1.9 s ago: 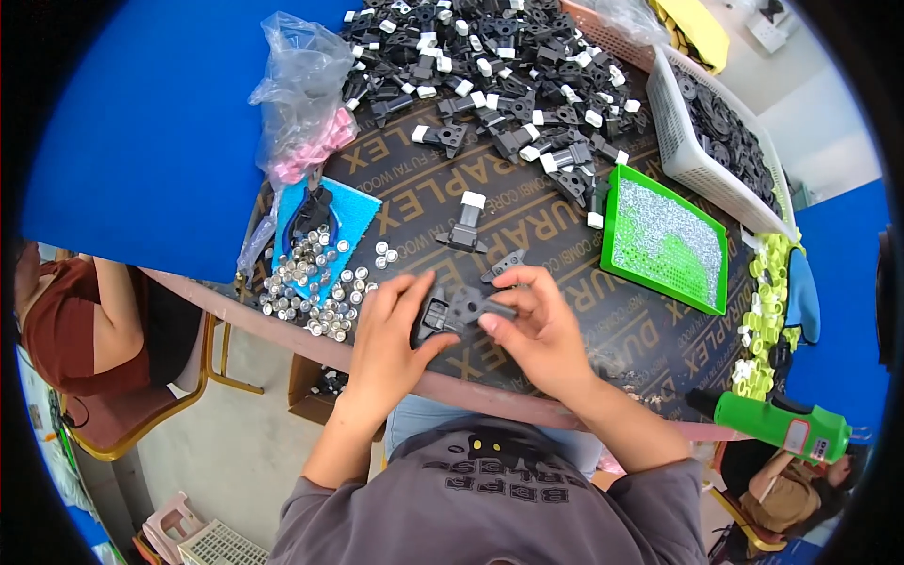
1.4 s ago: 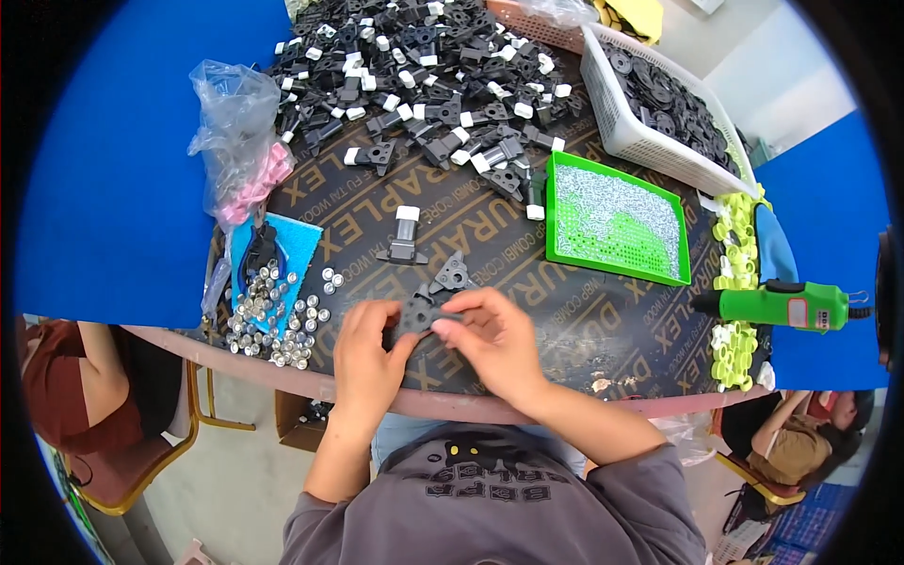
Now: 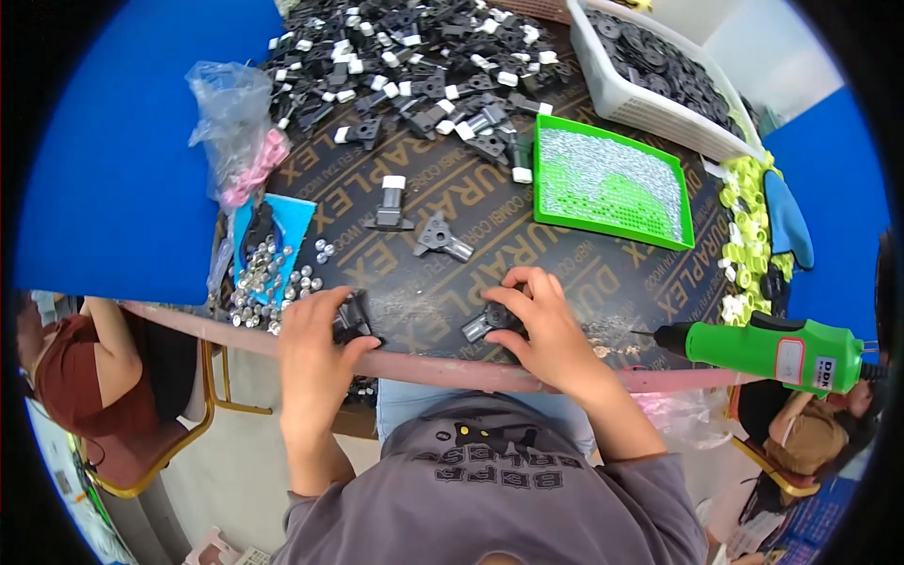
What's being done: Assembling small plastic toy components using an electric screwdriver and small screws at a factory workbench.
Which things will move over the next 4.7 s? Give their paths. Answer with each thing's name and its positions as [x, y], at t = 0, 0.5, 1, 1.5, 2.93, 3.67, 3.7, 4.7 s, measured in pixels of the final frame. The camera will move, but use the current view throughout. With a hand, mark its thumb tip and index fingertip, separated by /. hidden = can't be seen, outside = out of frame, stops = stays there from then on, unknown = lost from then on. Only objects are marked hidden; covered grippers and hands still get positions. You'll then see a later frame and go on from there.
grey triangular plastic housing: [493, 319] [479, 316] [512, 303] [528, 312] [590, 315] [547, 337] [548, 337] [655, 308]
black plastic cover piece: [353, 318] [442, 285] [486, 283] hidden hidden hidden hidden hidden
grey triangular plastic housing: [442, 240] [442, 240] [442, 240] [442, 240] [442, 240] [442, 240] [442, 240] [483, 269]
small white plastic cap: hidden hidden hidden hidden [623, 328] [572, 343] [573, 343] [640, 329]
left hand: [363, 338]/[344, 293] [415, 282]/[429, 247] [481, 287]/[503, 270] [524, 324]/[509, 264] [578, 322]/[581, 299] [538, 345]/[541, 322] [539, 345]/[542, 323] [497, 289]/[482, 232]
right hand: [491, 339]/[491, 294] [495, 328]/[488, 282] [524, 307]/[512, 286] [515, 333]/[520, 308] [610, 335]/[613, 314] [560, 341]/[559, 329] [561, 341]/[561, 329] [709, 293]/[718, 288]

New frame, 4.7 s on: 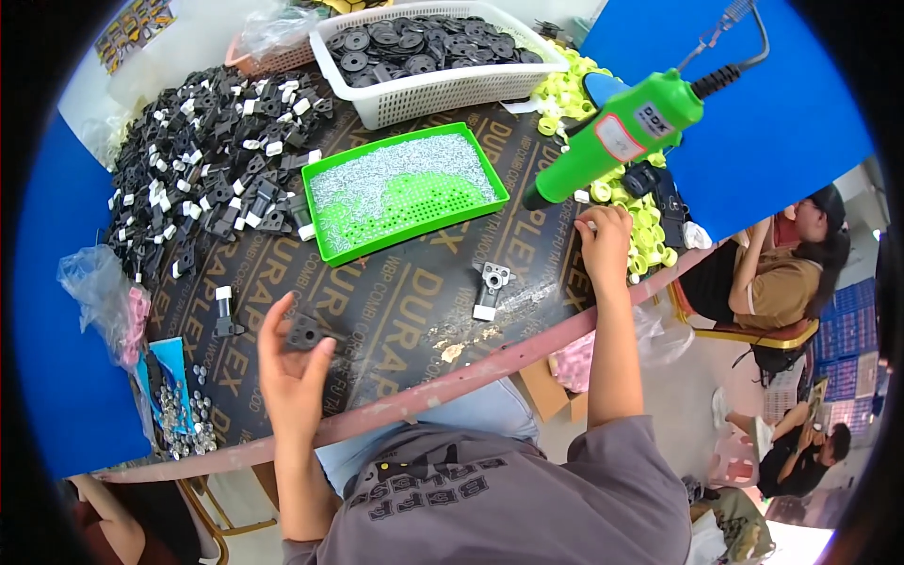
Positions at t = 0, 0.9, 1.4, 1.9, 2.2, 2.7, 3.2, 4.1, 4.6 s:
grey triangular plastic housing: [304, 333] [378, 346] [382, 348] [360, 351] [359, 363] [374, 338] [427, 313] stops
grey housing with white cap: [226, 315] [226, 315] [226, 315] [226, 315] [226, 315] [226, 315] [274, 296] [424, 365] [424, 365]
small white plastic cap: hidden hidden [450, 326] [414, 341] [405, 359] [422, 336] [449, 339] stops
grey housing with white cap: hidden hidden hidden hidden hidden hidden hidden [268, 221] [262, 241]
grey housing with white cap: [299, 216] [299, 216] [299, 216] [299, 216] [299, 216] [299, 216] [299, 216] [299, 216] [309, 253]
left hand: [329, 342]/[294, 300] [394, 347]/[375, 325] [403, 348]/[390, 329] [395, 356]/[377, 337] [393, 373]/[379, 351] [336, 353]/[275, 300] [268, 343]/[258, 291] [329, 321]/[308, 290] [262, 289]/[285, 239]
right hand: [576, 225]/[584, 215] [590, 268]/[597, 249] [449, 338]/[448, 308] [416, 356]/[408, 335] [409, 372]/[401, 352] [422, 346]/[423, 328] [468, 317]/[488, 326] [473, 340]/[485, 306] [475, 336]/[482, 313]

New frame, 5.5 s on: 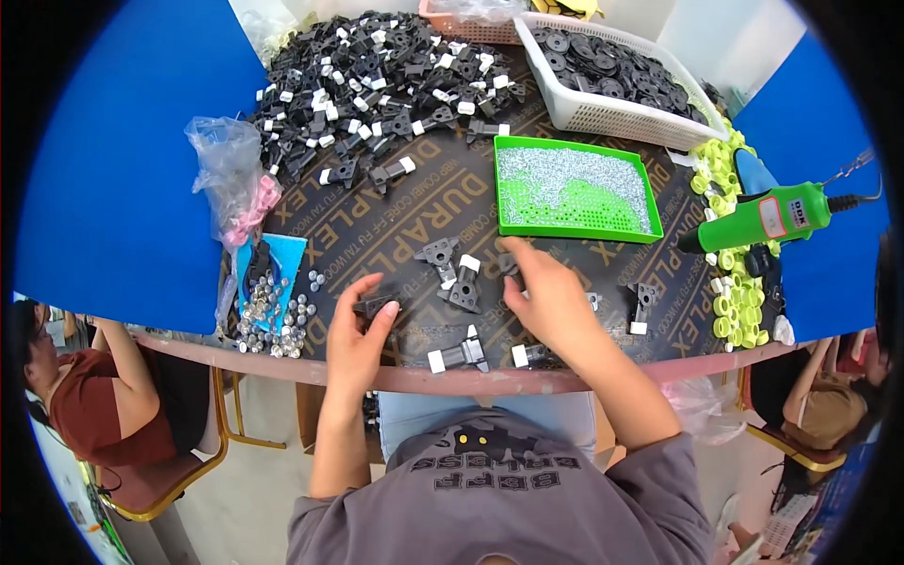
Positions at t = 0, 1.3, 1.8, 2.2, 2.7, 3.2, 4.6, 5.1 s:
grey housing with white cap: [537, 355] hidden [540, 353] [523, 356] hidden hidden [603, 342] [603, 329]
grey housing with white cap: [459, 352] [459, 352] [437, 330] [367, 311] stops
grey housing with white cap: [376, 301] [402, 315] [410, 301] stops
grey housing with white cap: [508, 264] hidden [525, 273] stops
grey housing with white cap: [390, 172] [390, 172] [390, 172] [390, 172] [390, 172] [444, 312] [544, 312] [555, 305]
grey housing with white cap: [339, 174] [339, 174] [339, 174] [339, 174] [339, 174] [412, 308] [471, 335] [471, 335]
left hand: [396, 307]/[383, 278] [387, 317]/[416, 297] [426, 353]/[419, 303] [358, 320]/[347, 272] [403, 226]/[409, 189] [428, 303]/[438, 270] [572, 387]/[581, 320] [541, 369]/[554, 298]
right hand: [513, 287]/[509, 251] [485, 270]/[496, 223] [555, 340]/[560, 309] [543, 365]/[526, 344] [523, 319]/[518, 294] [525, 346]/[518, 325] [607, 334]/[614, 321] [622, 327]/[633, 307]

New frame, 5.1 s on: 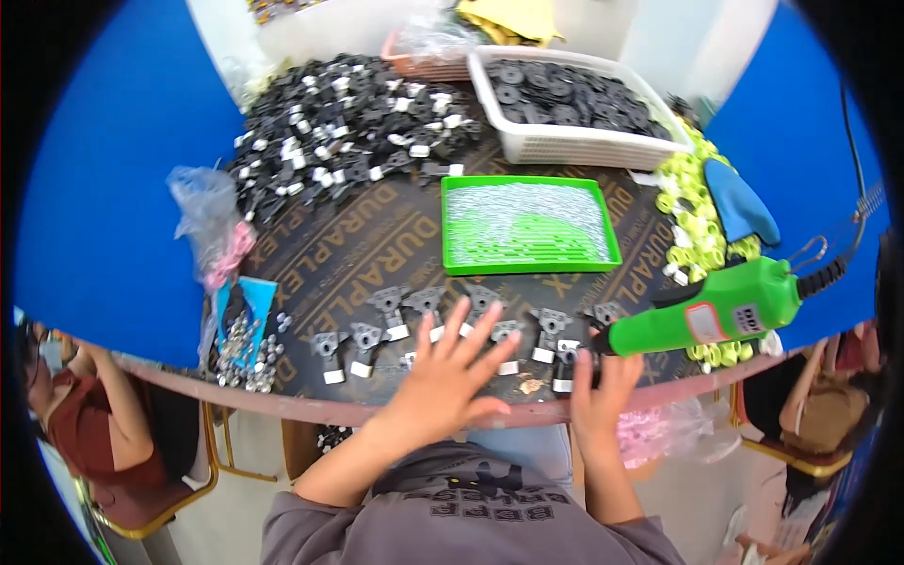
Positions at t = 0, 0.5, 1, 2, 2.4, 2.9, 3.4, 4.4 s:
small round metal bushing: hidden hidden hidden [390, 337] [403, 300] [389, 302] stops
small round metal bushing: hidden hidden hidden hidden [394, 364] [387, 361] [427, 321] [429, 302]
small round metal bushing: hidden hidden hidden hidden hidden hidden [419, 366] [443, 371]
left hand: [497, 404]/[506, 334] [281, 356]/[270, 346] [260, 348]/[256, 346] [374, 333]/[393, 331] [382, 365]/[401, 354] [382, 367]/[395, 356] [398, 364]/[410, 353] [406, 337]/[457, 342]
right hand: [585, 359]/[595, 338] [596, 364]/[597, 355] [552, 377]/[549, 367] [398, 349]/[386, 324] [417, 310]/[410, 289] [404, 375]/[389, 341] [437, 336]/[437, 317] [452, 381]/[443, 348]

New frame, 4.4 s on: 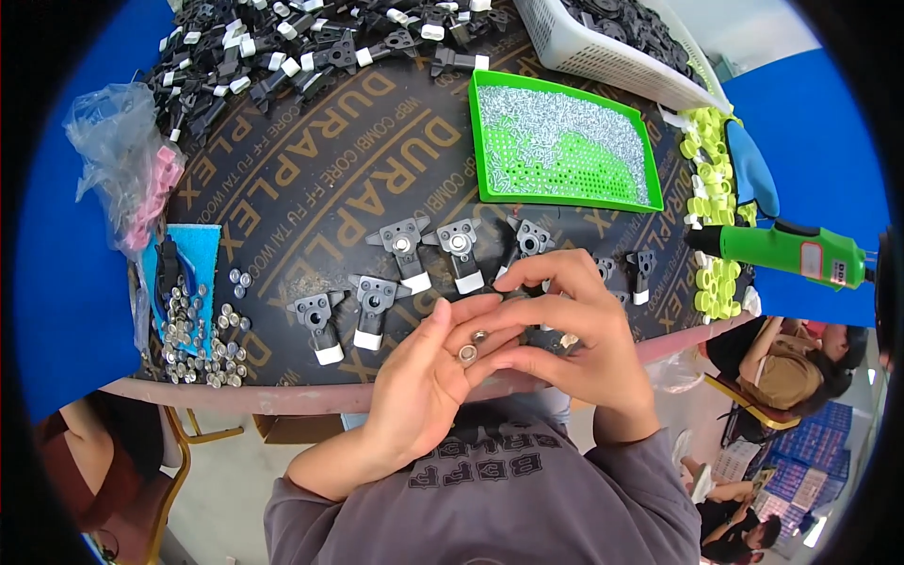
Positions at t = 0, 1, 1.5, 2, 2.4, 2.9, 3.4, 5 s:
small round metal bushing: [479, 336] [528, 245] stops
small round metal bushing: [466, 353] [471, 336] [562, 274] [556, 276] hidden hidden hidden hidden
left hand: [434, 299]/[497, 299] [381, 298]/[480, 263] [439, 348]/[460, 287] [250, 378]/[222, 350] [251, 327]/[236, 318] [275, 351]/[261, 348] [298, 358]/[288, 349] [304, 381]/[315, 377]
right hand: [504, 355]/[499, 319] [491, 352]/[488, 321] [560, 284]/[563, 277] [565, 282]/[568, 270] [571, 275]/[577, 266] [438, 334]/[434, 321] [359, 340]/[357, 327] [337, 394]/[308, 369]

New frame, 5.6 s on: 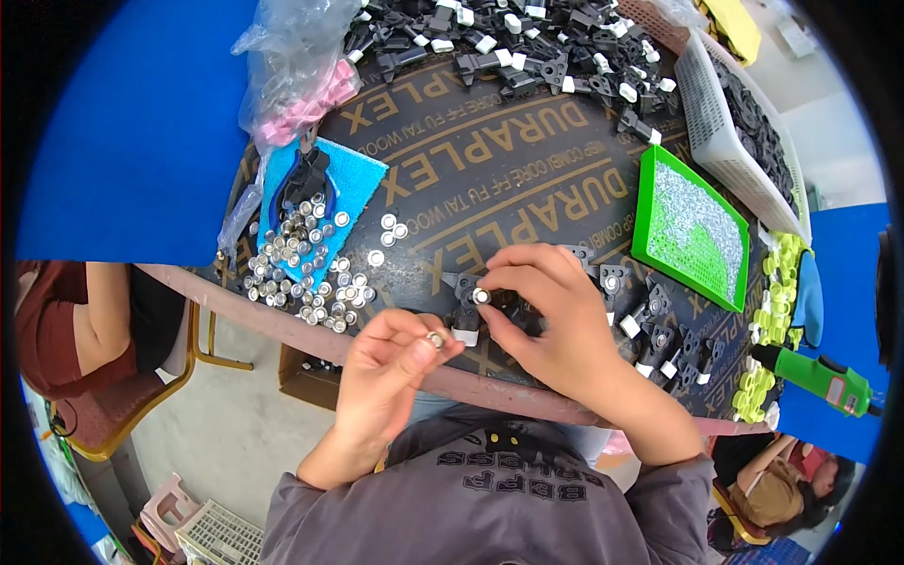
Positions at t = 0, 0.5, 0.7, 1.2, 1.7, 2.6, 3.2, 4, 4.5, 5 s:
small round metal bushing: [435, 339] [471, 350] [485, 355] [515, 362] [611, 331] [658, 340] stops
left hand: [422, 345]/[421, 336] [472, 364]/[472, 354] [445, 312]/[481, 306] [426, 364]/[527, 300] [372, 258]/[350, 226] [577, 356]/[569, 345] [608, 423]/[611, 408] [654, 392]/[658, 391] [659, 407]/[662, 399] [659, 424]/[665, 410]
right hand: [494, 312]/[491, 284] [485, 378]/[489, 351] [501, 362]/[511, 337] [512, 371]/[519, 352] [620, 340]/[625, 331] [557, 380]/[589, 347] [651, 370]/[662, 364] [677, 386]/[696, 369] [660, 422]/[680, 399] [654, 436]/[674, 413]

